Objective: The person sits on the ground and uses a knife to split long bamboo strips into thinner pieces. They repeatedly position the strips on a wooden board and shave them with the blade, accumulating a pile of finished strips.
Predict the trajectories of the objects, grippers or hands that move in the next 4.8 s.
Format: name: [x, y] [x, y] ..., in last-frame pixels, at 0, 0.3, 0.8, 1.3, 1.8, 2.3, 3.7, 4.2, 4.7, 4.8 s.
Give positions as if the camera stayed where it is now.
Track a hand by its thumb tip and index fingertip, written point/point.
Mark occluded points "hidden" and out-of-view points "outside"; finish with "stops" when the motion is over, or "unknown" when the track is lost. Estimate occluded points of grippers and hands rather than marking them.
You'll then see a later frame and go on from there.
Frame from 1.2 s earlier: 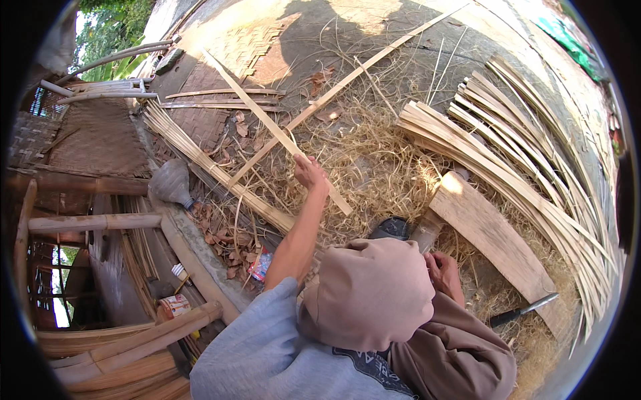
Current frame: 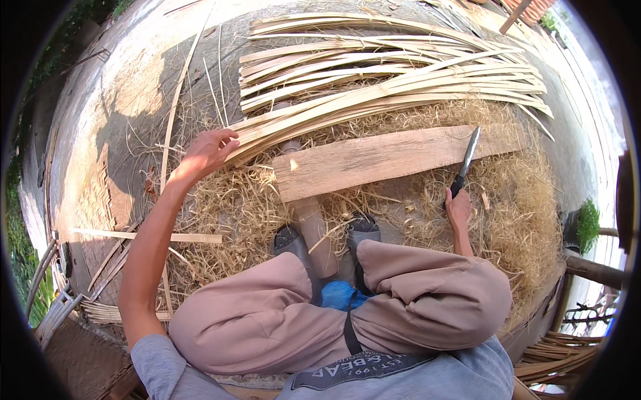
knife with black handle: [466, 163] [460, 166] [463, 169] [456, 163] [363, 182] [435, 160] [403, 166] [359, 202] [420, 155] [394, 177]
long flat bamboo strip: hidden hidden [380, 89] [403, 144] [414, 142] [396, 159] [366, 171] [372, 173] [371, 164] [363, 175]
left hand: [227, 149]/[225, 139] [236, 153]/[231, 149] [225, 135]/[214, 133] [273, 219]/[268, 218] [311, 214]/[298, 225] [272, 241]/[261, 251] [199, 276]/[193, 293] [219, 261]/[210, 277] [211, 264]/[199, 282] [207, 267]/[197, 284]
right hand: [444, 186]/[453, 193] [444, 191]/[454, 195] [452, 184]/[458, 190] [449, 191]/[459, 189] [384, 194]/[398, 203] [418, 182]/[427, 194] [430, 170]/[440, 180] [382, 212]/[397, 214] [416, 182]/[426, 193] [408, 189]/[419, 199]

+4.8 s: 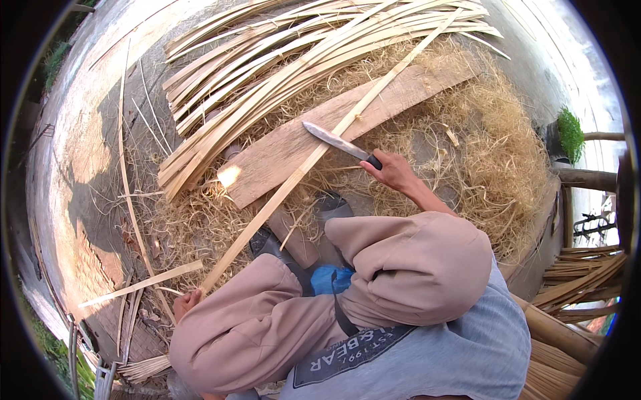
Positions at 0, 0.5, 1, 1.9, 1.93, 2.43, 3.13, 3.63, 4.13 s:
knife with black handle: [343, 145] [375, 106] [394, 94] [438, 77] [439, 75] [384, 109] [332, 147] [335, 158] [412, 107]
long flat bamboo strip: [320, 151] [319, 147] [320, 148] [340, 138] [340, 137] [357, 109] [358, 107] [347, 112] [341, 128]
left hand: [202, 290]/[199, 309] [194, 296]/[194, 313] [196, 268]/[196, 286] [183, 263]/[194, 281] [184, 261]/[195, 280] [265, 201]/[259, 221] [277, 199]/[272, 220] [263, 215]/[261, 236] [242, 244]/[242, 263]
right hand: [366, 152]/[382, 158] [381, 133]/[395, 138] [405, 116]/[417, 126] [426, 88]/[433, 101] [429, 83]/[435, 97] [389, 134]/[402, 143] [338, 179]/[355, 180] [358, 176]/[376, 174] [396, 124]/[411, 135]

